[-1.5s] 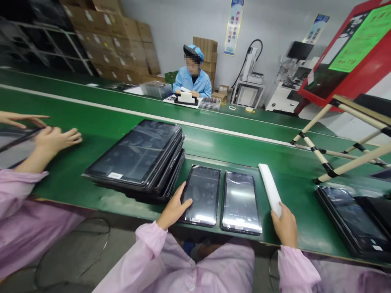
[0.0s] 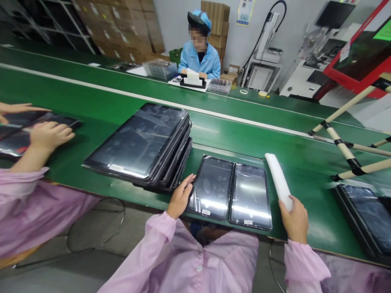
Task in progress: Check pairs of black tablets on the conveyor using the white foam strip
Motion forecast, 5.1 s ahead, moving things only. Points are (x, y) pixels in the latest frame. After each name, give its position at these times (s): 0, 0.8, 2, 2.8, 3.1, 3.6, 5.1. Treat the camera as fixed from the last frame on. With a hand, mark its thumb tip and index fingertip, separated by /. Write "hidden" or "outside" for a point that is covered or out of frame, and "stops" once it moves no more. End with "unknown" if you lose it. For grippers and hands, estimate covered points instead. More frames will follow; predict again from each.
white foam strip: (279, 181) (239, 180) (242, 186) (242, 185) (234, 184) (233, 181) (238, 183)
left hand: (191, 183)/(193, 174) (190, 186)/(191, 179) (205, 207)/(194, 179) (188, 199)/(187, 186) (189, 199)/(186, 187) (192, 199)/(186, 186) (209, 219)/(217, 206)
right hand: (281, 199)/(288, 195) (261, 192)/(256, 180) (278, 211)/(276, 208) (276, 211)/(273, 209) (272, 213)/(270, 207) (267, 214)/(269, 202) (264, 215)/(270, 204)

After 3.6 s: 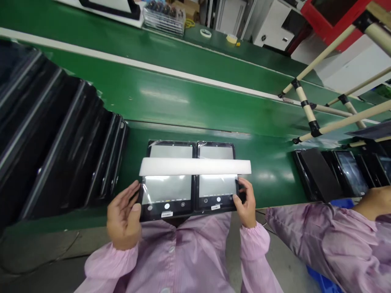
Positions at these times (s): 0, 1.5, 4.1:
black tablet: (169, 179) (166, 187) (167, 181)
left hand: (140, 203)/(127, 188) (166, 223)/(171, 209) (149, 213)/(145, 190)
right hand: (235, 193)/(238, 180) (233, 194)/(239, 180) (244, 187)/(240, 179)

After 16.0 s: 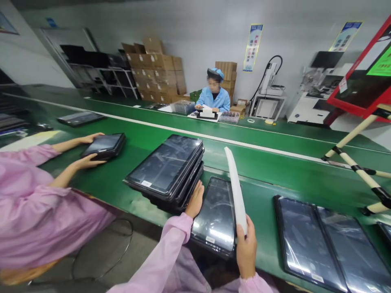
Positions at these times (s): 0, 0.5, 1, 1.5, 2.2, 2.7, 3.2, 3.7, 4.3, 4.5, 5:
white foam strip: (236, 190) (236, 191) (230, 184) (272, 198) (274, 190) (304, 219) (315, 234) (287, 218) (286, 214) (277, 218) (285, 194)
black tablet: (217, 214) (217, 214) (211, 209) (252, 226) (245, 221) (244, 222) (248, 222) (249, 222) (246, 222) stops
left hand: (201, 186)/(202, 181) (192, 184)/(194, 180) (200, 198)/(197, 190) (237, 222)/(238, 207) (229, 200)/(231, 189) (233, 189)/(236, 182) (267, 202)/(269, 197) (253, 228)/(254, 215) (238, 233)/(241, 220) (235, 202)/(236, 193) (194, 237)/(186, 208)
right hand: (240, 224)/(244, 216) (240, 224)/(243, 216) (232, 216)/(233, 209) (278, 232)/(273, 226) (284, 233)/(283, 225) (320, 279)/(313, 264) outside/(322, 283) (303, 276)/(298, 261) (302, 271)/(297, 256) (297, 273)/(295, 259) (304, 255)/(297, 240)

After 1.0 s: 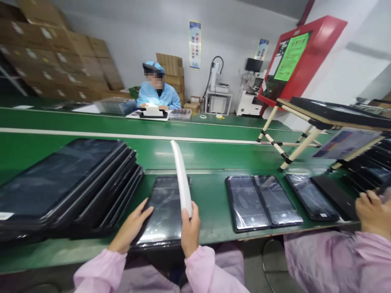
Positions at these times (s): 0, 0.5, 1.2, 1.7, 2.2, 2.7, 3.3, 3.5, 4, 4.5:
white foam strip: (183, 179) (222, 180) (222, 172) (244, 188) (252, 196) (235, 192) (233, 188) (227, 195) (229, 173) (187, 169)
black tablet: (164, 210) (207, 209) (204, 208) (204, 210) (208, 208) (206, 207) stops
left hand: (151, 204)/(149, 197) (194, 212)/(195, 198) (186, 195)/(187, 184) (190, 183)/(192, 176) (221, 185)/(222, 180) (208, 211)/(209, 200) (197, 221)/(199, 208) (190, 194)/(191, 185) (150, 247)/(135, 221) (150, 243)/(133, 219)
right hand: (187, 209)/(190, 202) (227, 205)/(226, 202) (231, 203)/(232, 198) (254, 225)/(253, 217) (260, 237)/(259, 227) (246, 229)/(245, 220) (244, 226)/(243, 217) (241, 229)/(242, 220) (243, 213)/(240, 205) (227, 199)/(229, 184)

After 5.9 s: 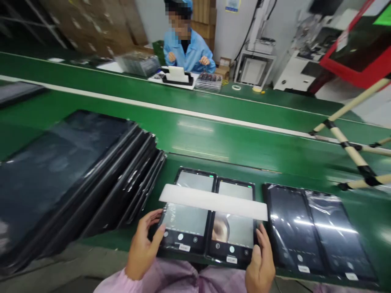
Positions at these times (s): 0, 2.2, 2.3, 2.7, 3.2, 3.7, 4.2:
white foam strip: (214, 202) (210, 201) (209, 197) (211, 201) (208, 205) stops
left hand: (161, 223)/(157, 212) (159, 208)/(156, 193) (158, 209)/(157, 193) (157, 204)/(158, 190) (156, 208)/(154, 193) (153, 208)/(153, 195) (152, 209)/(153, 198)
right hand: (256, 246)/(254, 229) (275, 215)/(266, 223) unknown

